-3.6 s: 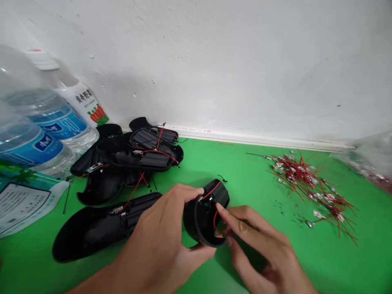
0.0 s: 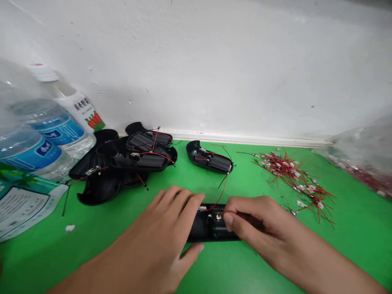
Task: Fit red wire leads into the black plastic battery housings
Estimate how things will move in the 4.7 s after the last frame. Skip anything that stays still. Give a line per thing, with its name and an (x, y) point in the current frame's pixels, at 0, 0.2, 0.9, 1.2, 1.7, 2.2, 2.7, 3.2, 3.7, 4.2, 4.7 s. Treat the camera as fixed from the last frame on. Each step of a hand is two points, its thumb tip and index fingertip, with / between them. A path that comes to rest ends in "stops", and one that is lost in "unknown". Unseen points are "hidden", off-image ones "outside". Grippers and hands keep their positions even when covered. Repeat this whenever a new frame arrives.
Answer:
black plastic battery housing: (209, 223) (207, 218) (206, 222) (204, 225) (207, 229) (204, 225) (203, 224) (201, 224) (202, 226) (200, 219) (202, 217)
red wire lead with metal contact: (225, 217) (224, 217) (220, 213) (217, 211) (216, 211) (215, 212) (215, 212) hidden hidden hidden (219, 209)
left hand: (192, 239)/(207, 202) (189, 231)/(205, 195) (205, 227)/(208, 200) (228, 238)/(217, 198) (214, 236)/(209, 206) (206, 243)/(206, 204) (204, 242)/(207, 201) (204, 244)/(202, 204) (206, 243)/(204, 205) (201, 236)/(202, 202) (203, 236)/(202, 199)
right hand: (222, 217)/(239, 241) (223, 224)/(230, 239) (223, 222)/(230, 242) (225, 219)/(224, 242) (227, 222)/(226, 248) (228, 230)/(222, 233) (228, 225)/(232, 239) (226, 230)/(236, 247) (235, 229)/(225, 248) (233, 221)/(225, 232) (220, 214)/(217, 216)

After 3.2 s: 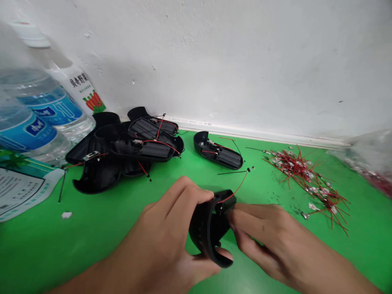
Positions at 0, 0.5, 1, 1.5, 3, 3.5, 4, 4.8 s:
black plastic battery housing: (211, 225) (214, 228) (211, 219) (212, 217) (212, 166) (217, 155) stops
black plastic battery housing: (137, 146) (137, 146) (137, 146) (137, 146) hidden hidden (223, 246) (241, 240)
red wire lead with metal contact: hidden hidden hidden (244, 219) (212, 181) (207, 159) stops
red wire lead with metal contact: hidden hidden hidden hidden hidden hidden (276, 163) (317, 142)
left hand: (209, 243)/(214, 203) (213, 243)/(215, 205) (207, 235)/(214, 201) (208, 234)/(213, 197) (168, 177)/(180, 154) unknown
right hand: (234, 231)/(245, 250) (245, 230)/(233, 251) (243, 222)/(233, 233) (229, 213)/(227, 216) (215, 183)/(213, 170) (298, 152)/(293, 152) (279, 163)/(274, 167) (325, 136)/(319, 138)

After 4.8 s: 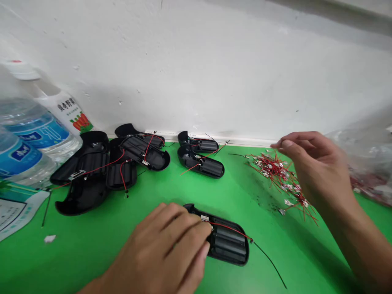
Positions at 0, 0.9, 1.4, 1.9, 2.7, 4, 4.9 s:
black plastic battery housing: (214, 237) (214, 247) (207, 210) (209, 220) (208, 227) (204, 225) (202, 208)
red wire lead with metal contact: (277, 147) (213, 226) (232, 216) (227, 215) hidden hidden (229, 206)
left hand: (197, 234)/(212, 233) (199, 245)/(207, 204) (190, 234)/(196, 195) (190, 246)/(209, 208) (204, 249)/(211, 221) (201, 241)/(206, 203) (198, 228)/(198, 194)
right hand: (281, 143)/(278, 144) (212, 226)/(229, 250) (232, 218)/(232, 237) (228, 218)/(230, 238) (233, 222)/(226, 238) (245, 225)/(230, 239) (228, 210)/(215, 201)

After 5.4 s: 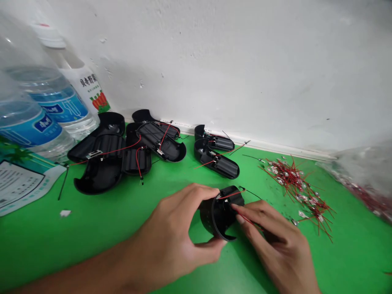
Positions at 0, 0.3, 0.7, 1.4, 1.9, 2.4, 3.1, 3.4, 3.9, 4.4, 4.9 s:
black plastic battery housing: (222, 212) (224, 218) (224, 220) (225, 220) (225, 219) (224, 214) (219, 149) (219, 134) stops
black plastic battery housing: (162, 142) (162, 142) (162, 142) (162, 142) (162, 142) (162, 142) (162, 142) (165, 143) (182, 172) (221, 221) (214, 217)
red wire lead with metal contact: hidden hidden hidden hidden hidden hidden hidden (282, 175) (301, 161) (245, 218) (231, 229)
left hand: (216, 231)/(221, 197) (218, 240)/(223, 200) (220, 244)/(226, 203) (220, 244)/(225, 206) (219, 240)/(225, 205) (216, 236)/(220, 201) (219, 165)/(212, 131) (189, 131)/(191, 113) (187, 192)/(191, 193) (224, 220)/(231, 226) (224, 255)/(224, 235)
right hand: (239, 217)/(228, 210) (243, 219)/(235, 218) (244, 222)/(235, 218) (241, 219)/(233, 219) (241, 218)/(233, 215) (241, 226)/(230, 211) (332, 209)/(347, 184) (285, 177)/(278, 176) (302, 156)/(297, 158) (254, 200)/(251, 207) (228, 225)/(233, 246)

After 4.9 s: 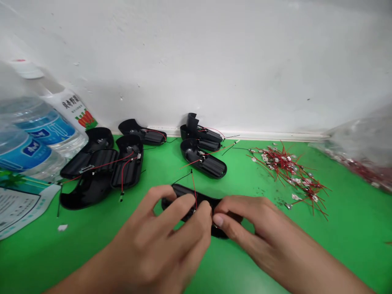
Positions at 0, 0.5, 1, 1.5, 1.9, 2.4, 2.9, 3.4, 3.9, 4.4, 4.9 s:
black plastic battery housing: (201, 212) (200, 215) (207, 214) (209, 229) (210, 228) (214, 232) (212, 228) (217, 233) (214, 234) (215, 242) (207, 225)
red wire lead with metal contact: (216, 220) (226, 235) (229, 206) (231, 208) (230, 209) (229, 220) (242, 236) (245, 199) (229, 230) (233, 236) (233, 214)
left hand: (199, 243)/(208, 226) (194, 216)/(208, 213) (199, 248)/(208, 253) (202, 259)/(201, 250) (199, 253)/(198, 262) (203, 259)/(205, 257) (199, 250)/(209, 245) (197, 255)/(198, 259) (198, 256)/(209, 251) (191, 266)/(202, 261) (190, 253)/(204, 215)
right hand: (212, 217)/(219, 236) (211, 263)/(227, 260) (228, 207)/(234, 223) (232, 212)/(234, 229) (230, 211)/(226, 223) (234, 223)/(243, 246) (249, 238)/(256, 255) (248, 204)/(242, 207) (244, 233)/(259, 263) (243, 244)/(257, 252) (227, 219)/(234, 235)

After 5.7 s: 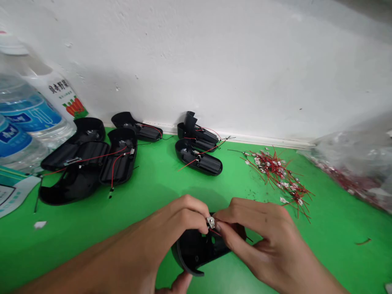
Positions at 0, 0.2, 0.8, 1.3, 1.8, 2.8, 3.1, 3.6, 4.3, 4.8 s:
black plastic battery housing: (205, 243) (205, 241) (203, 243) (198, 233) (198, 235) (203, 236) (204, 236) (209, 239) (191, 216) (194, 214)
red wire lead with metal contact: (215, 225) (215, 226) (216, 237) (215, 230) (216, 231) hidden hidden hidden (221, 226) (208, 230)
left hand: (179, 272)/(212, 242) (176, 266)/(213, 241) (178, 261)/(216, 245) (169, 259)/(210, 224) (191, 254)/(212, 228) (209, 259)/(214, 236) (210, 266)/(212, 234) (210, 262)/(218, 227) (187, 237)/(193, 210) (193, 239)/(196, 207)
right hand: (220, 220)/(216, 238) (220, 220)/(216, 237) (221, 233)/(231, 262) (224, 230)/(242, 255) (218, 229)/(232, 256) (223, 233)/(227, 268) (219, 237)/(224, 272) (226, 243)/(211, 258) (213, 223)/(196, 220) (215, 232)/(201, 217)

